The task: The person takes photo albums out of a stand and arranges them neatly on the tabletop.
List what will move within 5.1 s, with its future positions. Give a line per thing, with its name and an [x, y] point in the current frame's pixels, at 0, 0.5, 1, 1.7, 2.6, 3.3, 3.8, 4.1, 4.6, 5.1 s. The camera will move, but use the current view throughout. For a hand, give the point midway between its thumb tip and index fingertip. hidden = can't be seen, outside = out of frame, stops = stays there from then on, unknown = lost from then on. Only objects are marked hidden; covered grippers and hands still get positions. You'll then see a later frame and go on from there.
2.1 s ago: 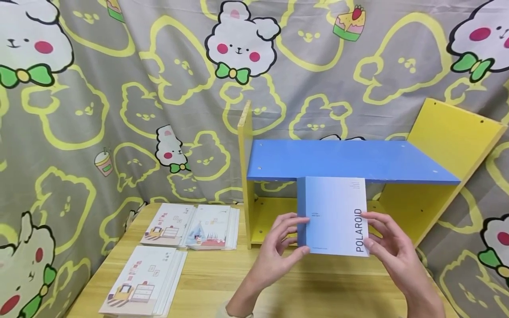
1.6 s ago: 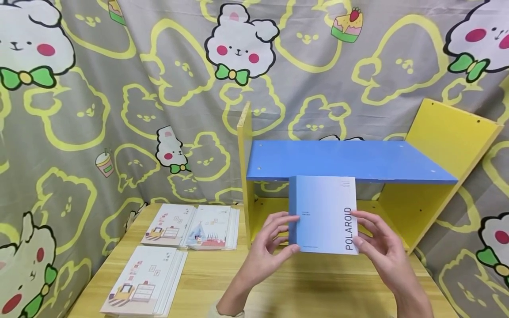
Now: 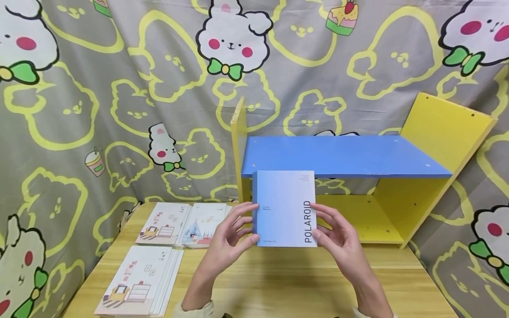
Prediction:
blue and white Polaroid photo album: [285, 208] [275, 205] [269, 206] [252, 211] [232, 218] [226, 221] [219, 226] [217, 227] [215, 230] [210, 234]
left hand: [258, 223] [247, 221] [240, 222] [223, 223] [203, 227] [198, 228] [192, 233] [189, 234] [187, 236] [184, 239]
right hand: [315, 220] [304, 216] [295, 220] [279, 224] [257, 229] [250, 231] [244, 233] [240, 234] [238, 236] [234, 239]

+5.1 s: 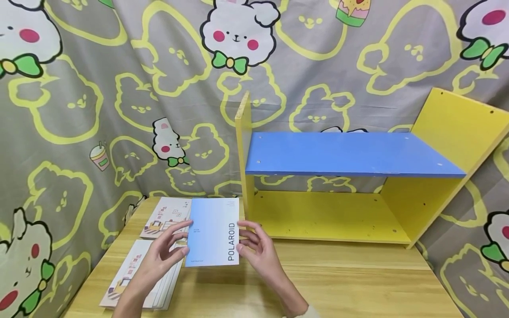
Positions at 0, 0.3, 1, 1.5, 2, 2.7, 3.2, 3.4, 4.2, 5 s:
blue and white Polaroid photo album: [213, 231] [212, 233] [208, 240] [207, 243] [206, 247] [204, 251] [204, 254] [205, 256] [203, 263] [203, 268]
left hand: [187, 236] [186, 238] [183, 244] [182, 247] [181, 250] [182, 254] [182, 257] [182, 259] [183, 264] [183, 270]
right hand: [237, 237] [235, 239] [231, 244] [229, 247] [227, 251] [225, 254] [224, 258] [224, 259] [224, 264] [223, 269]

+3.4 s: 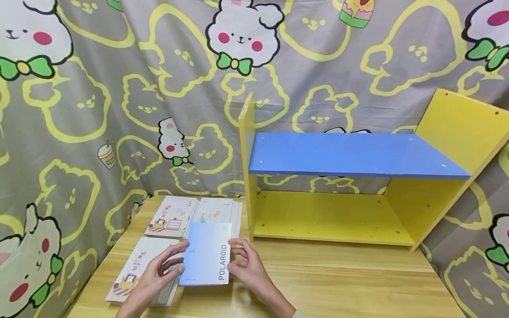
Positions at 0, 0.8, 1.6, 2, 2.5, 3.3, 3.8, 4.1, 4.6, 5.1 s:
blue and white Polaroid photo album: [208, 254] [206, 261] [206, 265] stops
left hand: [186, 256] [187, 262] [186, 268] [187, 268] [189, 270] [189, 270] [190, 270] [190, 270] [190, 258] [197, 250]
right hand: [227, 257] [227, 262] [225, 268] [225, 269] [225, 270] [225, 272] [227, 271] [227, 270] [242, 260] [261, 255]

